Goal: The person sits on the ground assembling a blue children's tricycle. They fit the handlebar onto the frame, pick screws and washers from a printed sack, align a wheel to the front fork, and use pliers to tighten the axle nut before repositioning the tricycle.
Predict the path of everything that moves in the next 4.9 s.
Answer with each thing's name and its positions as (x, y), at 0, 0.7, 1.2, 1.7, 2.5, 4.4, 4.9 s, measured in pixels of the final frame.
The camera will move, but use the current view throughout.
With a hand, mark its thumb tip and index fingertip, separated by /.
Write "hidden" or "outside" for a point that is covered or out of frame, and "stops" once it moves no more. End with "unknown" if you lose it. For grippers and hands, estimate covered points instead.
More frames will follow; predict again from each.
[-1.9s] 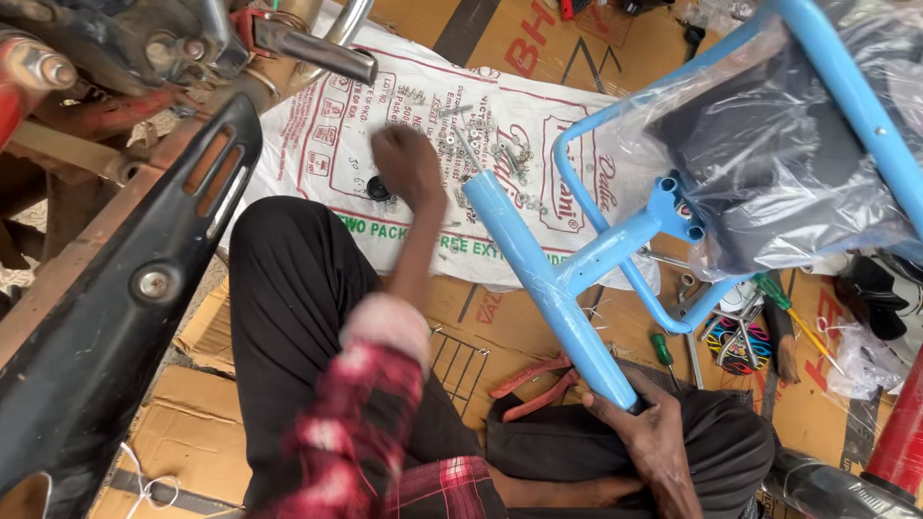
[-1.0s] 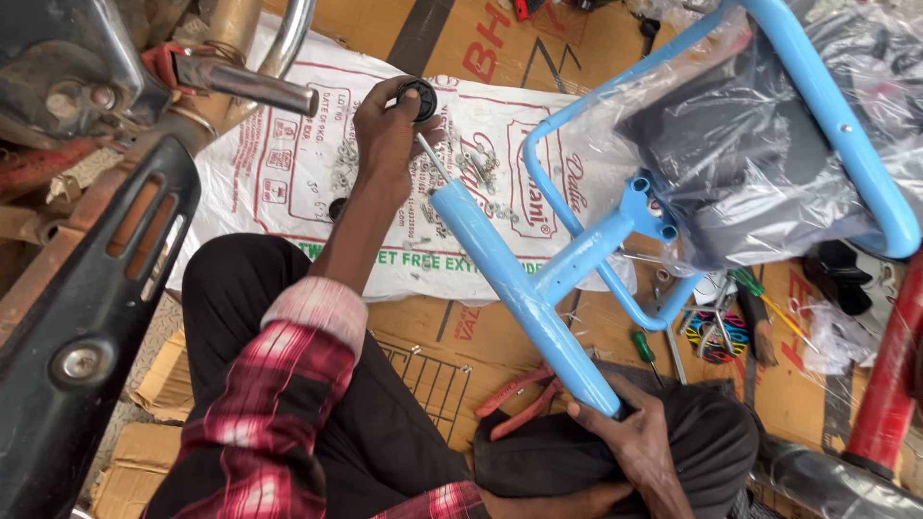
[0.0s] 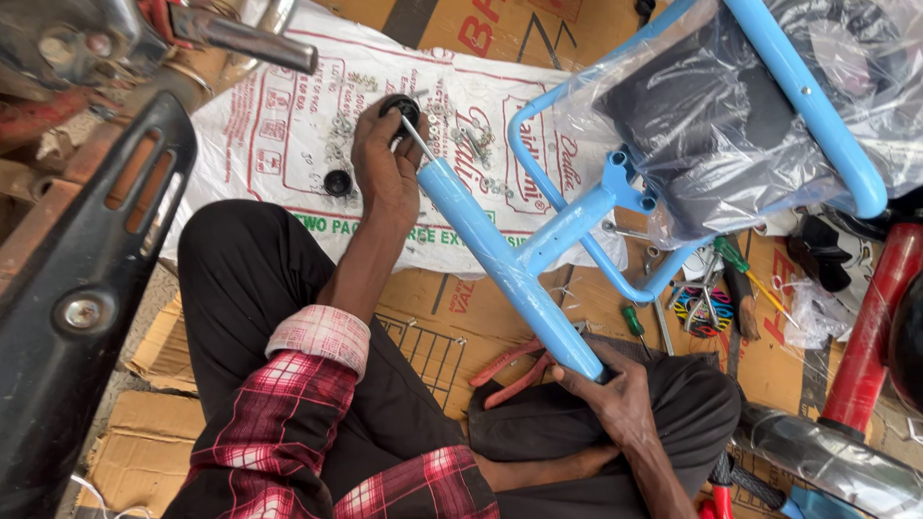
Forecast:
blue tricycle frame with wrapped seat: (620, 185) (619, 186) (618, 185) (620, 191) (619, 191) (697, 146) (617, 142)
black plastic end cap: (399, 114) (407, 130) (409, 134) (415, 136) (415, 136) hidden hidden
left hand: (390, 113)/(393, 99) (390, 121)/(407, 117) (389, 121)/(409, 120) (396, 126)/(419, 129) (400, 120)/(418, 123) unknown
right hand: (558, 373)/(569, 346) (558, 376)/(570, 351) (559, 377)/(571, 351) (555, 375)/(566, 348) (535, 362)/(565, 347) (559, 290)/(580, 270) (473, 233)/(490, 225)

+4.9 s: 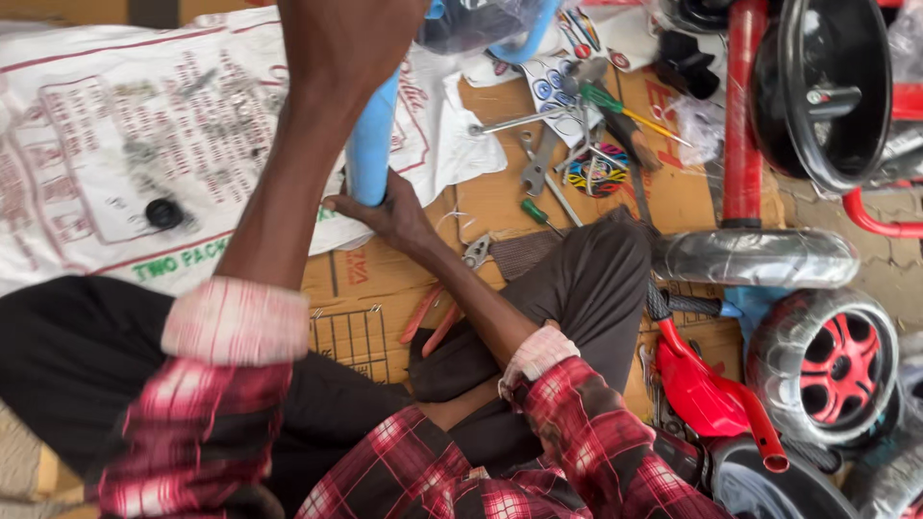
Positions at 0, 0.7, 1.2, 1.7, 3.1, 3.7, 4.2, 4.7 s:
blue tricycle frame with wrapped seat: (425, 36) outside outside outside outside outside outside outside
flat steel wrench: (541, 161) (558, 171) (571, 178) (639, 193) outside outside outside outside
right hand: (329, 201)/(350, 184) (513, 171)/(530, 143) (558, 178)/(560, 178) (588, 236)/(592, 188) (632, 3)/outside outside outside outside

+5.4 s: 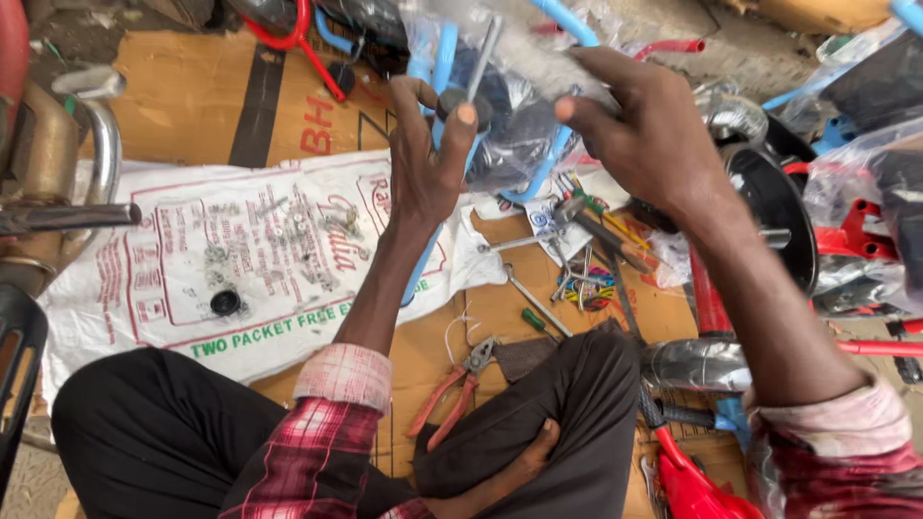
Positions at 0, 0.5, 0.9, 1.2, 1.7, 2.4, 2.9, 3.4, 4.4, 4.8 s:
blue tricycle frame with wrapped seat: (479, 151) (472, 151) (475, 151) (466, 145) (453, 143) stops
flat steel wrench: (555, 72) (629, 67) (611, 107) (609, 135) (540, 277) (512, 272) (510, 262) (515, 285) stops
small metal washer: hidden hidden hidden hidden hidden hidden hidden (294, 221) (308, 239) (312, 225)
left hand: (467, 112)/(434, 97) (491, 137)/(461, 83) (491, 136)/(462, 83) (497, 138)/(445, 76) (281, 225)/(277, 225) (263, 260)/(267, 257) (358, 215)/(350, 199) (304, 230)/(292, 224) (304, 224)/(315, 229) (309, 233)/(309, 217)
right hand: (568, 110)/(572, 66) (606, 108)/(624, 116) (600, 116)/(595, 119) (601, 164)/(603, 174) (530, 298)/(538, 280) (514, 304)/(513, 292) (504, 303)/(504, 293) (492, 306)/(488, 298) (317, 232)/(318, 235) (320, 228)/(321, 223)

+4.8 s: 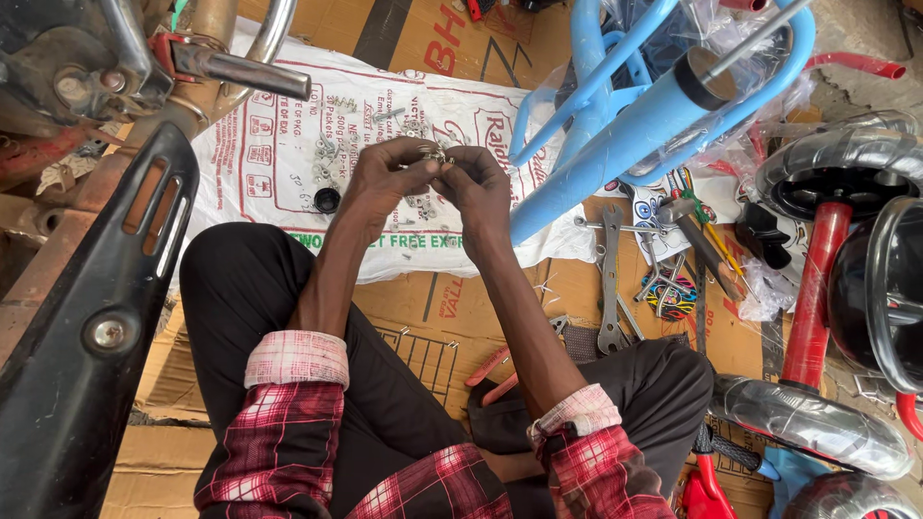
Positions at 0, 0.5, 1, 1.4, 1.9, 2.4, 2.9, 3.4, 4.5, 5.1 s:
small metal washer: (438, 157) (438, 160) (439, 161) (439, 169) (447, 156) (442, 157) (568, 97) outside (707, 51) hidden
left hand: (435, 165)/(435, 148) (410, 146)/(404, 135) (432, 157)/(433, 157) (438, 163)/(429, 161) (440, 163)/(440, 147) (427, 147)/(430, 155) (437, 267)/(442, 242) (434, 233)/(436, 233) (414, 182)/(403, 171) (426, 186)/(416, 180)
right hand: (447, 163)/(447, 158) (454, 162)/(446, 162) (451, 169)/(456, 168) (450, 162)/(455, 166) (460, 162)/(459, 163) (452, 170)/(452, 167) (747, 120)/(751, 113) outside (608, 240)/(590, 239) (610, 328)/(614, 310)

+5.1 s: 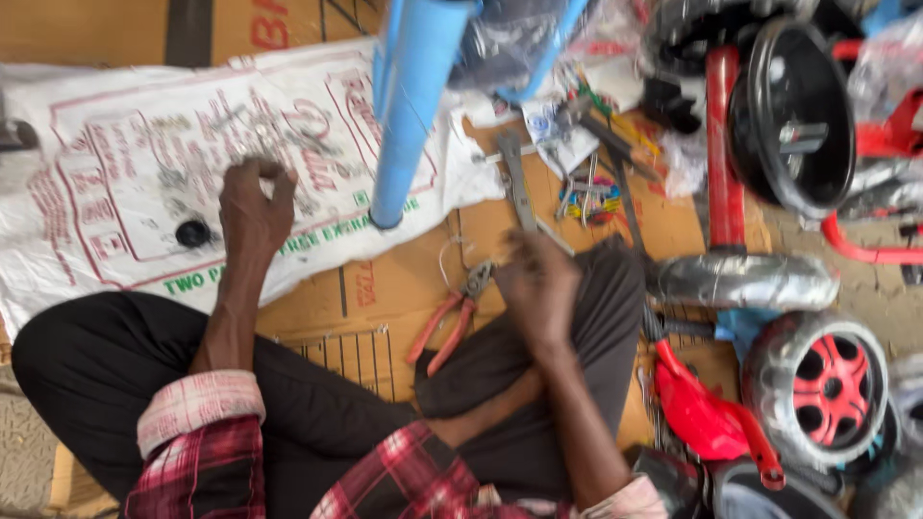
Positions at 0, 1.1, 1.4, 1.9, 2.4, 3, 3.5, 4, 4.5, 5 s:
wheel with red spokes: (822, 389) (822, 389) (832, 386) (880, 397) outside (739, 445) stops
wheel with black and blue spokes: hidden hidden (898, 397) (898, 397) (898, 397) (898, 397) (810, 297) (738, 215) (612, 134) (672, 1)
left hand: (291, 177)/(278, 174) (278, 198)/(271, 188) (289, 198)/(280, 188) (292, 202)/(284, 192) (292, 205)/(283, 203) (307, 200)/(297, 189) (310, 195)/(301, 182) (249, 172)/(247, 167) stops
right hand: (519, 258)/(516, 238) (868, 431)/(905, 447) (841, 452)/(866, 474) outside outside (801, 420)/(816, 435) (875, 343)/(878, 347) (881, 324)/(847, 241) (772, 198)/(713, 149) (830, 127)/(761, 66)

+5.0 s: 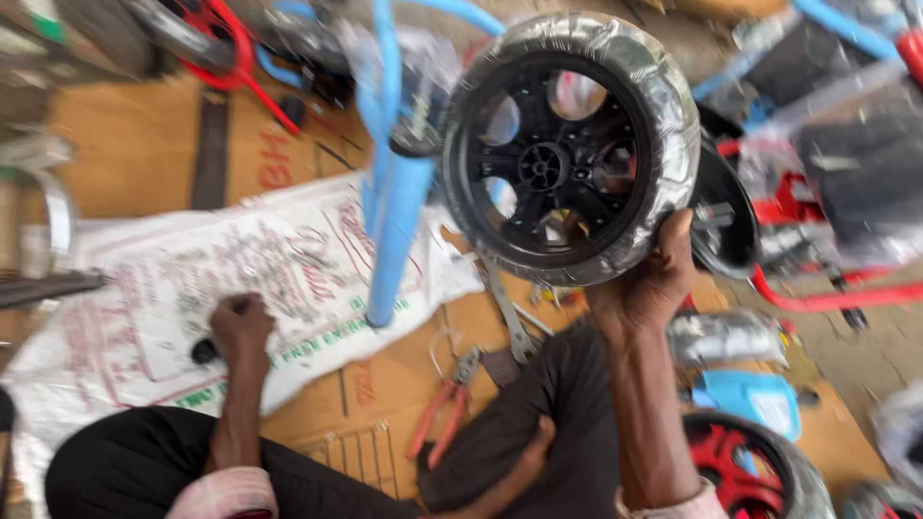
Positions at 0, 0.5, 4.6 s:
wheel with black and blue spokes: (567, 151) (461, 18) hidden
left hand: (261, 292)/(260, 288) (263, 300)/(264, 294) (283, 323)/(289, 322)
right hand: (697, 211)/(645, 177) (578, 88)/(554, 8) (552, 174)/(594, 157)

